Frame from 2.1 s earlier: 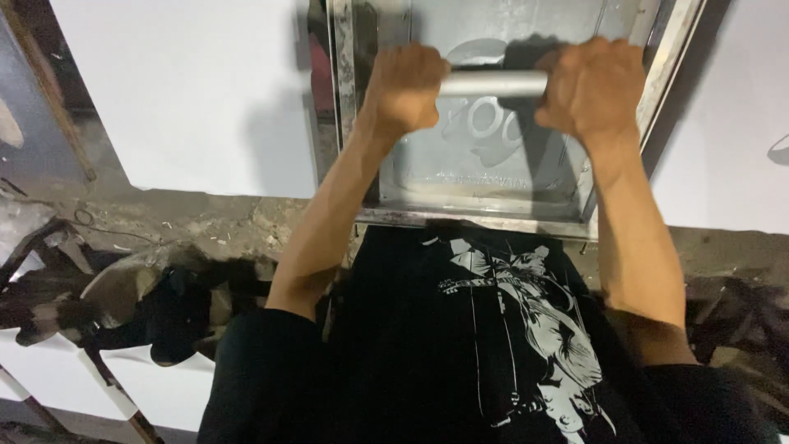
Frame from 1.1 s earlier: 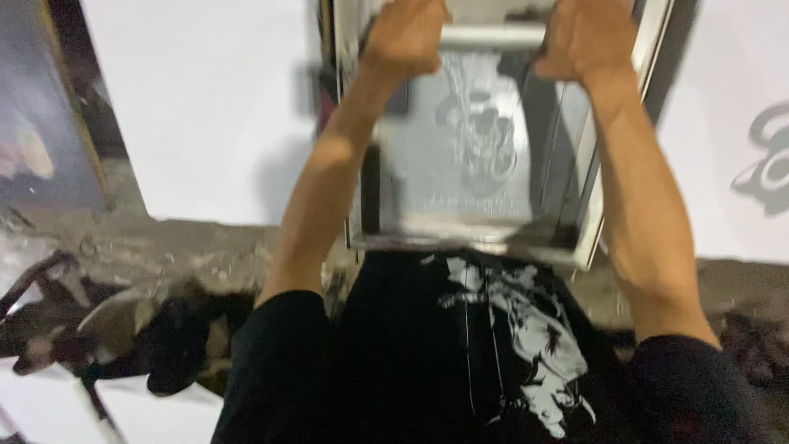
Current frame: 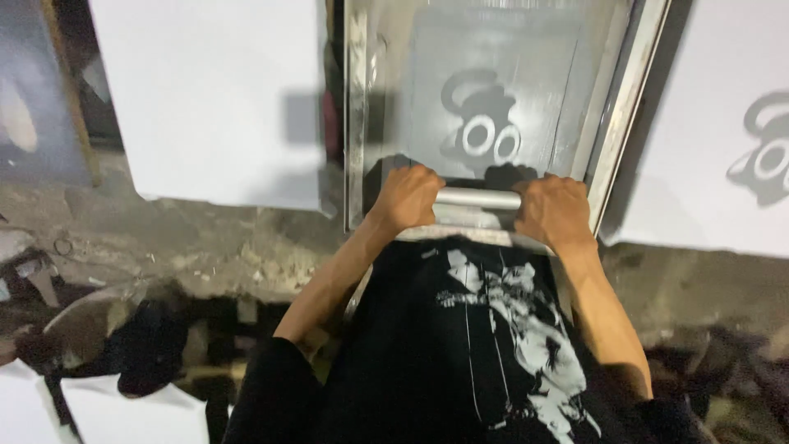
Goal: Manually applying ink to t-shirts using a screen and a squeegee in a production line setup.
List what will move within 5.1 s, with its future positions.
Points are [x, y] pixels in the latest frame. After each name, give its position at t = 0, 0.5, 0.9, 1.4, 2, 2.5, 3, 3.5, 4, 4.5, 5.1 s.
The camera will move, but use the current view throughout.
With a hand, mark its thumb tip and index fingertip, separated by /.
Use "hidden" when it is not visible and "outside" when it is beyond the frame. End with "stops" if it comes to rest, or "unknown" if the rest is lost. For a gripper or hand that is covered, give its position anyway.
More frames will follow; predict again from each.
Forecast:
aluminium squeegee with red blade: [481, 199] [494, 43] [491, 55] [559, 128] [594, 145] [635, 129] [647, 119] [662, 110] [614, 50] outside [477, 100]
metal-framed printing screen: [491, 76] [491, 76] [491, 76] [504, 71] [491, 79] [519, 36] [514, 67] [522, 85] [517, 2] [468, 48] [468, 48]
left hand: [426, 192]/[423, 190] [414, 56]/[423, 42] [424, 62]/[437, 59] [360, 100]/[348, 80] [353, 88]/[356, 78] [349, 77]/[331, 55] [350, 83]/[330, 60] [365, 69]/[342, 40] [339, 26]/[335, 21] outside [406, 92]/[413, 86]
right hand: [519, 223]/[535, 214] [543, 67]/[545, 49] [540, 99]/[547, 75] [563, 164]/[594, 135] [576, 171]/[599, 150] [608, 163]/[623, 142] [626, 163]/[653, 133] [634, 160]/[677, 114] [620, 95]/[641, 74] outside [497, 109]/[501, 100]

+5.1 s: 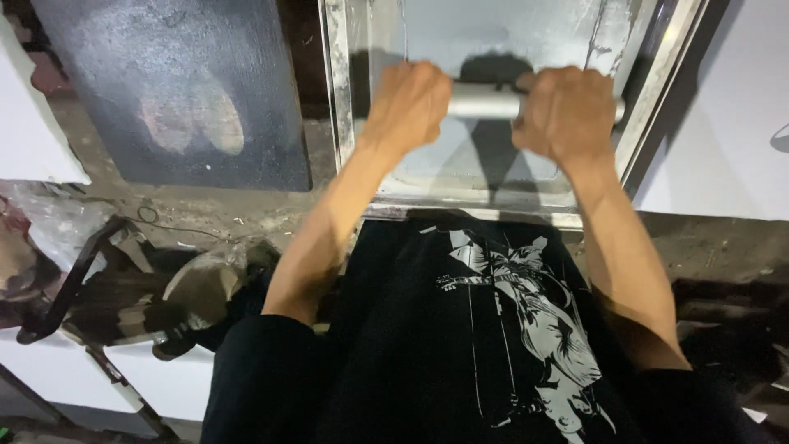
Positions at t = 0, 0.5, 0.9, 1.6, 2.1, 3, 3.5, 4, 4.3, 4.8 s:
aluminium squeegee with red blade: [505, 104] [497, 161] outside [484, 191] outside [483, 185] [513, 4] [499, 16] [495, 91] [485, 187]
left hand: [428, 100]/[435, 92] [430, 172]/[431, 162] unknown
right hand: [528, 113]/[532, 99] [532, 180]/[532, 182] [544, 8]/[560, 17] [518, 188]/[517, 191] [545, 15]/[560, 1] [514, 185]/[515, 188] [541, 28]/[557, 8] [559, 38]/[565, 42] [528, 102]/[541, 95] [517, 195]/[516, 190]

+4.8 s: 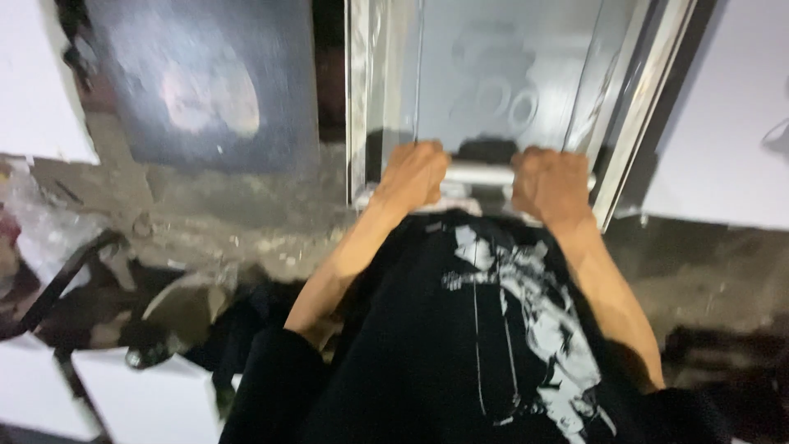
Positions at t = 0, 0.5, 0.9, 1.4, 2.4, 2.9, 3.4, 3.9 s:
aluminium squeegee with red blade: [493, 175] outside [507, 43] [486, 175] outside outside [661, 88] [665, 88]
metal-framed printing screen: [503, 55] [503, 55] [503, 55] [503, 55] [503, 55] [503, 55] [539, 14] [543, 25]
left hand: [429, 186]/[431, 175] outside [427, 46]/[438, 43] [427, 177]/[432, 171] outside [440, 4]/outside [361, 90]/[346, 67] [359, 91]/[354, 62]
right hand: [525, 183]/[525, 177] outside [544, 52]/[547, 52] [515, 178]/[516, 171] outside [561, 10]/[561, 4] [630, 113]/[682, 79] [650, 119]/[667, 103]

